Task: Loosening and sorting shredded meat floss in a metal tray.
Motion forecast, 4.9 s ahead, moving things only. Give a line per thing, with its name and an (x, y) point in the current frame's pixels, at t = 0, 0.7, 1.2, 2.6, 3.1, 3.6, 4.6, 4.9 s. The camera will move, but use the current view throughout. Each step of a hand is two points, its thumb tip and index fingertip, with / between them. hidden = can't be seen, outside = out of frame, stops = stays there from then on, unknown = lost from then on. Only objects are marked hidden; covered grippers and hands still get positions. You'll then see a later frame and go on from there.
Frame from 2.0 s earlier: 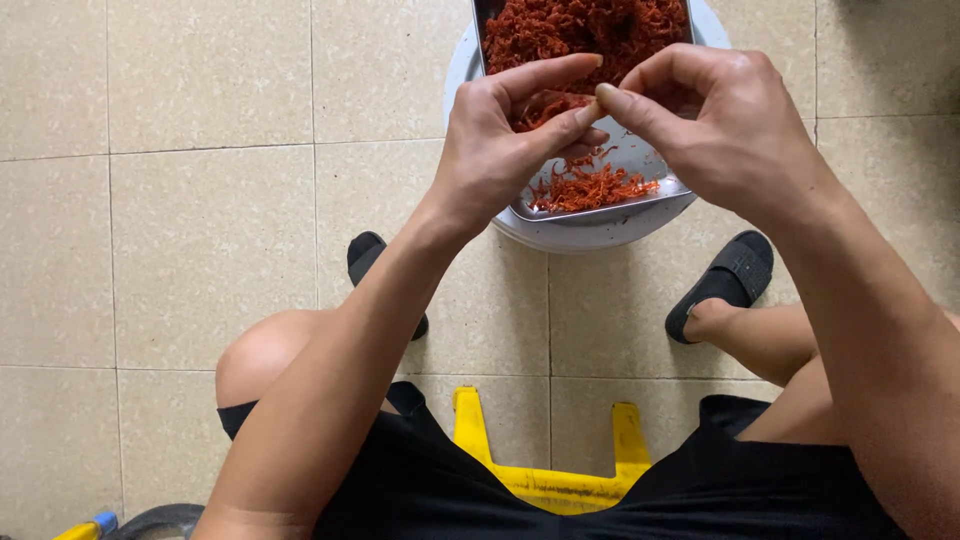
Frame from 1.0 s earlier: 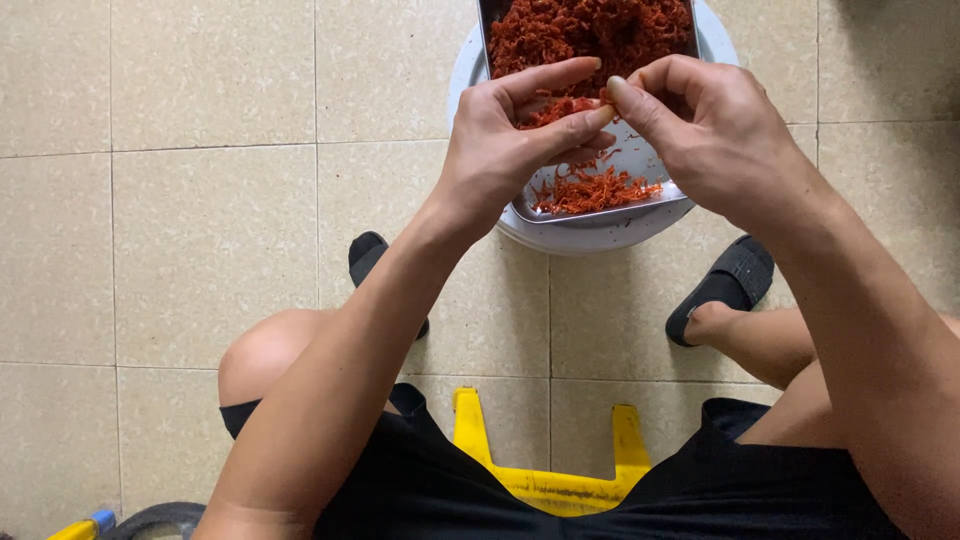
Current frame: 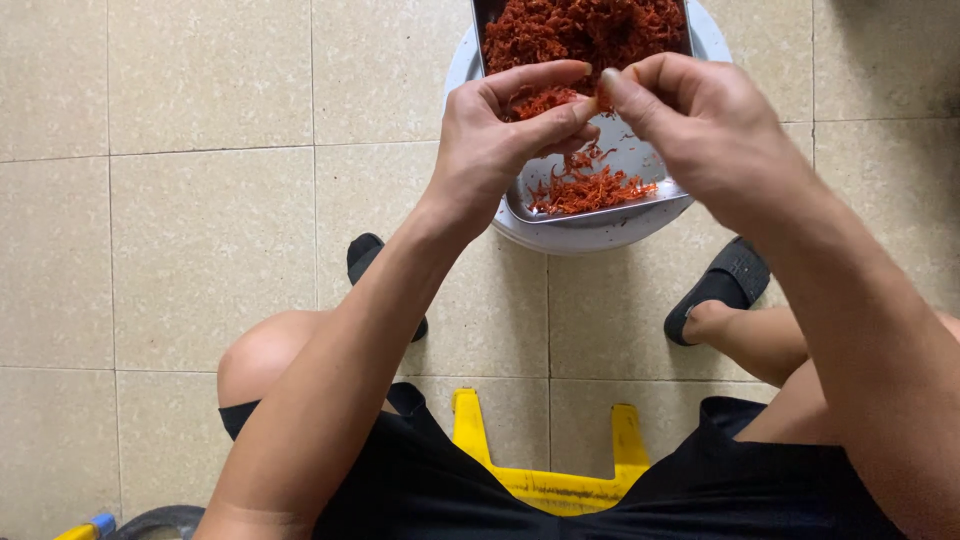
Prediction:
clump of red shredded meat floss: (549, 104) (552, 107) (548, 104) (554, 110) (554, 116) (549, 140) (554, 146) (557, 147)
left hand: (580, 108)/(582, 68) (583, 114)/(589, 68) (579, 110)/(580, 59) (588, 117)/(591, 72) (573, 108)/(583, 78) (534, 80)/(587, 72) (550, 101)/(600, 87) (548, 93)/(599, 84)
right hand: (609, 90)/(600, 107) (613, 106)/(615, 99) (651, 64)/(634, 85) (609, 97)/(607, 110) (634, 102)/(625, 83) (599, 128)/(600, 109) (630, 107)/(624, 85) (604, 131)/(607, 109)

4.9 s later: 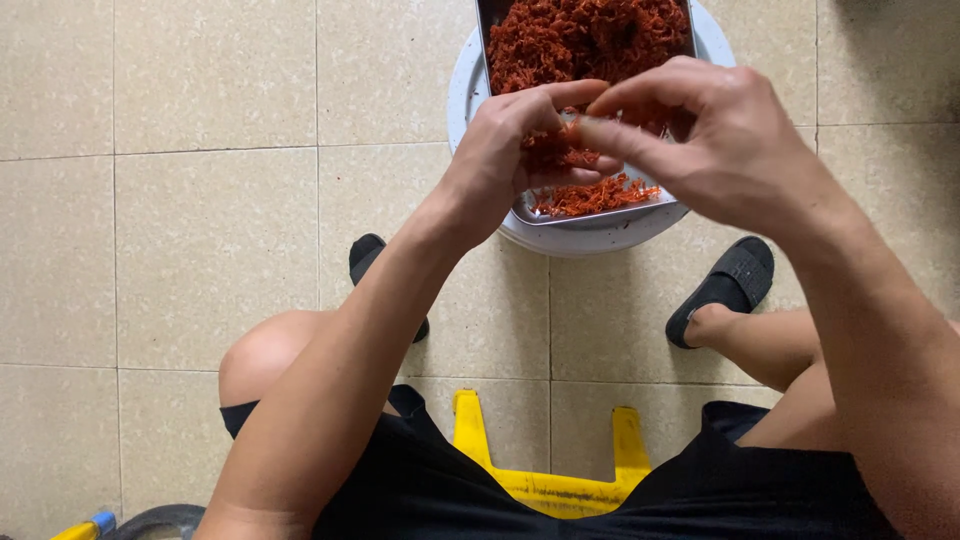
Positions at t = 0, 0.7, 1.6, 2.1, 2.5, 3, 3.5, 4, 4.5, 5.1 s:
clump of red shredded meat floss: (555, 147) (575, 132) (577, 128) (580, 129) (577, 127) (574, 125) (575, 116) (582, 147) (582, 128) (576, 117)
left hand: (546, 92)/(597, 83) (574, 103)/(594, 99) (585, 112)/(600, 103) (588, 111)/(605, 101) (575, 104)/(594, 98) (567, 94)/(585, 92) (562, 96)/(583, 80) (598, 130)/(616, 118) (583, 116)/(605, 101) (569, 96)/(591, 91)
right hand: (603, 131)/(606, 109) (619, 100)/(621, 89) (607, 96)/(610, 110) (612, 93)/(618, 91) (636, 89)/(637, 86) (632, 94)/(632, 74) (628, 86)/(627, 89) (616, 90)/(618, 103) (633, 67)/(614, 104) (698, 8)/(682, 34)

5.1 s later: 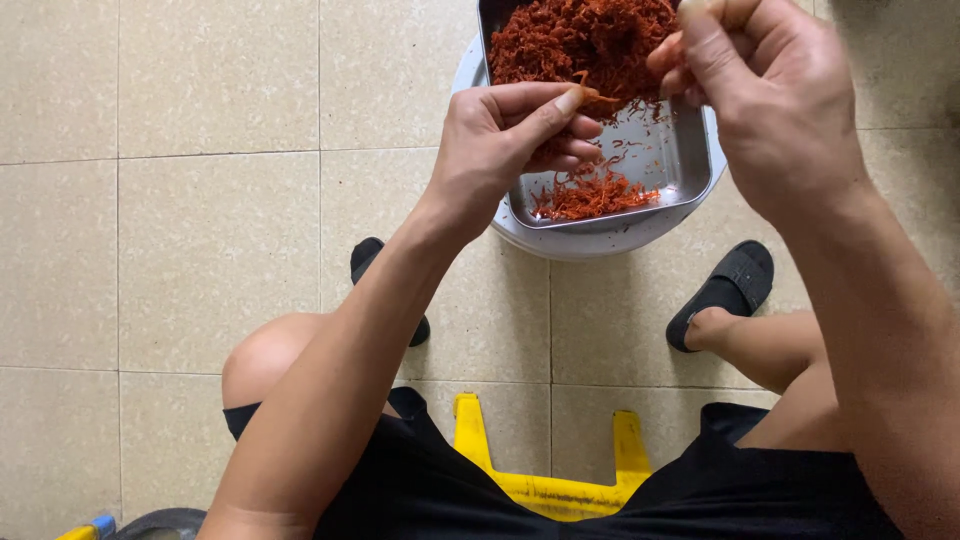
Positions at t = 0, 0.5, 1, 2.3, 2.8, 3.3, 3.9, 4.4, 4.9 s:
clump of red shredded meat floss: (574, 120) (573, 131) (566, 132) (549, 135) (552, 161) (553, 153) (572, 138) (575, 135) (579, 143)
left hand: (567, 100)/(588, 95) (581, 113)/(602, 104) (569, 109)/(581, 101) (547, 104)/(559, 115) (576, 120)/(573, 162) (551, 85)/(593, 125) (577, 128)/(600, 109) (579, 124)/(598, 112) (585, 125)/(593, 119)
right hand: (692, 14)/(677, 39) (610, 97)/(610, 93) (621, 96)/(620, 110) (649, 75)/(645, 86) (612, 140)/(625, 123) (608, 125)/(610, 108) (623, 110)/(628, 105) (625, 99)/(626, 101) (621, 92)/(622, 102)

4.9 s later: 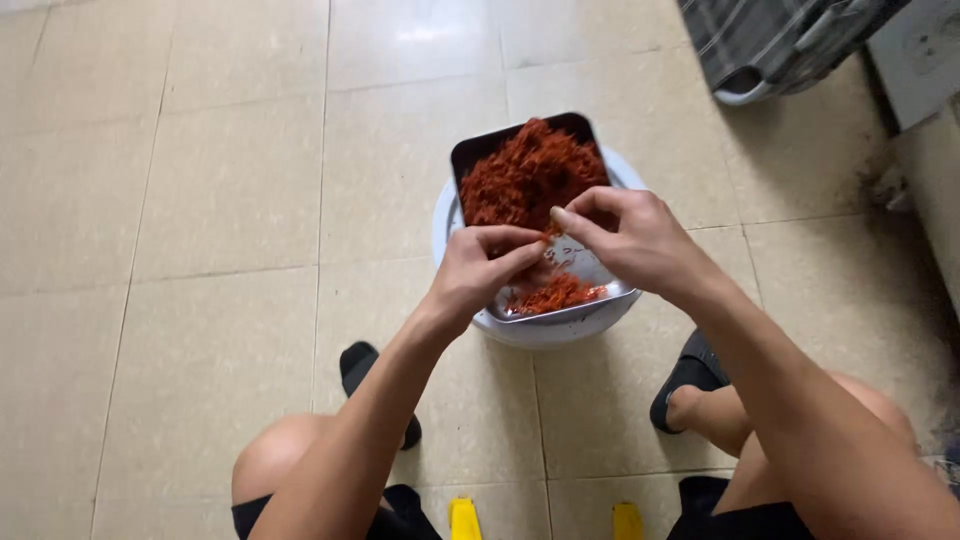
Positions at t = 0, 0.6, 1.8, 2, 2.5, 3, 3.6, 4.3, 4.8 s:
clump of red shredded meat floss: (535, 255) (524, 259) (522, 249) (519, 252) (517, 238) (507, 233) (501, 232) (508, 231) (516, 228)
left hand: (537, 242)/(546, 236) (529, 238)/(539, 237) (510, 240)/(519, 235) (511, 245)/(520, 241) (511, 218)/(529, 213) (503, 217)/(520, 210) (499, 218)/(512, 214) (523, 227)/(526, 217) (516, 228)/(521, 207)
right hand: (560, 218)/(565, 223) (556, 215)/(554, 215) (538, 211)/(542, 226) (548, 212)/(544, 226) (543, 212)/(547, 220) (555, 205)/(552, 199) (550, 204)/(552, 216) (541, 208)/(543, 209) (551, 208)/(549, 186)

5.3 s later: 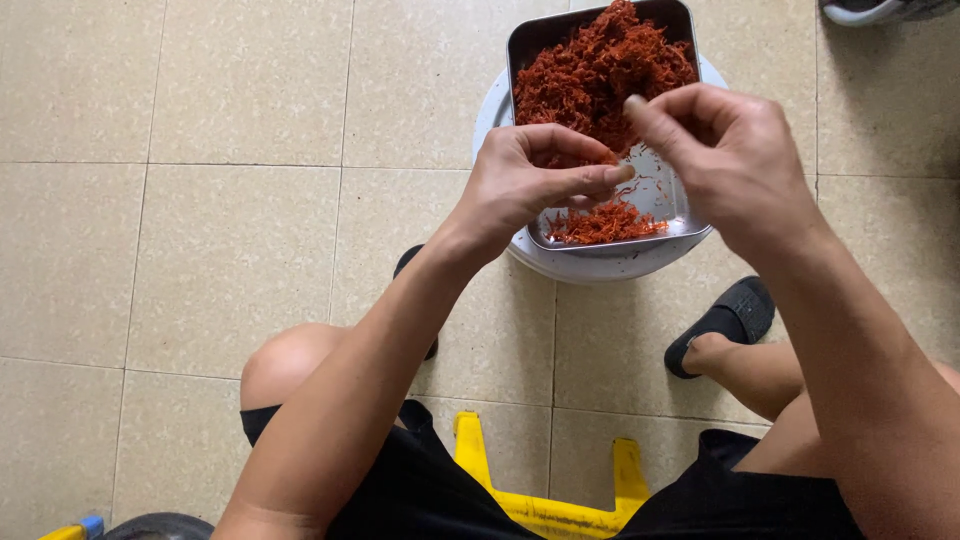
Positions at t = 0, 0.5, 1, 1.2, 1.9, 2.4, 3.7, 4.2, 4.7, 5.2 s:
clump of red shredded meat floss: (585, 165) (594, 166) (594, 160) (588, 165) (585, 163) (576, 167) (572, 174) (589, 161) (588, 150) (582, 146)
left hand: (612, 176)/(607, 159) (602, 152)/(613, 148) (593, 151)/(608, 145) (598, 157)/(609, 152) (593, 150)/(607, 146) (584, 149)/(594, 150) (585, 149)/(605, 138) (584, 147)/(601, 137) (589, 143)/(605, 136) (582, 137)/(595, 126)
right hand: (636, 119)/(633, 128) (625, 126)/(623, 137) (624, 132)/(619, 143) (614, 143)/(619, 150) (609, 137)/(616, 142) (655, 106)/(643, 119) (629, 127)/(632, 131) (644, 124)/(630, 136) (622, 131)/(618, 136) (631, 133)/(626, 123)

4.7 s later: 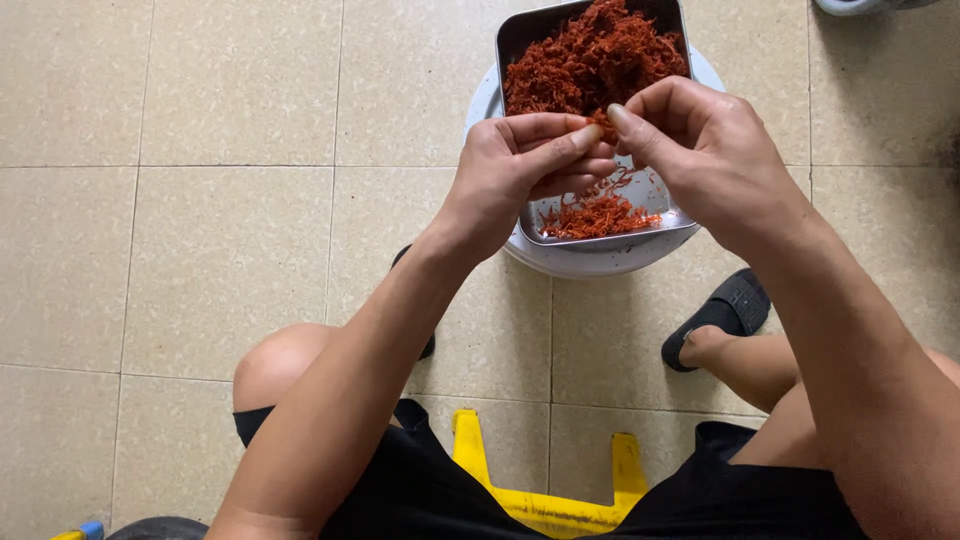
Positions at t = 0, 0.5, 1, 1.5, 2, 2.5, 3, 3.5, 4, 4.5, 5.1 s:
clump of red shredded meat floss: (582, 143) (576, 138) (568, 151) (563, 166) (555, 178) (570, 171) (575, 171) (584, 163) (589, 160) (568, 199) (572, 197)
left hand: (583, 135)/(600, 128) (575, 129)/(590, 118) (576, 138)/(585, 130) (577, 132)/(588, 157) (545, 98)/(588, 132) (585, 154)/(602, 126) (584, 151)/(595, 95) (581, 147)/(594, 86) (586, 142)/(607, 144) (580, 172)/(593, 174) (582, 168)/(593, 170)
right hand: (616, 122)/(613, 128) (625, 125)/(621, 114) (637, 124)/(631, 117) (625, 165)/(621, 144) (603, 162)/(606, 138) (621, 130)/(626, 123) (629, 122)/(637, 125) (619, 126)/(625, 135) (618, 125)/(622, 126) (598, 158)/(601, 166) (593, 159)/(595, 171)

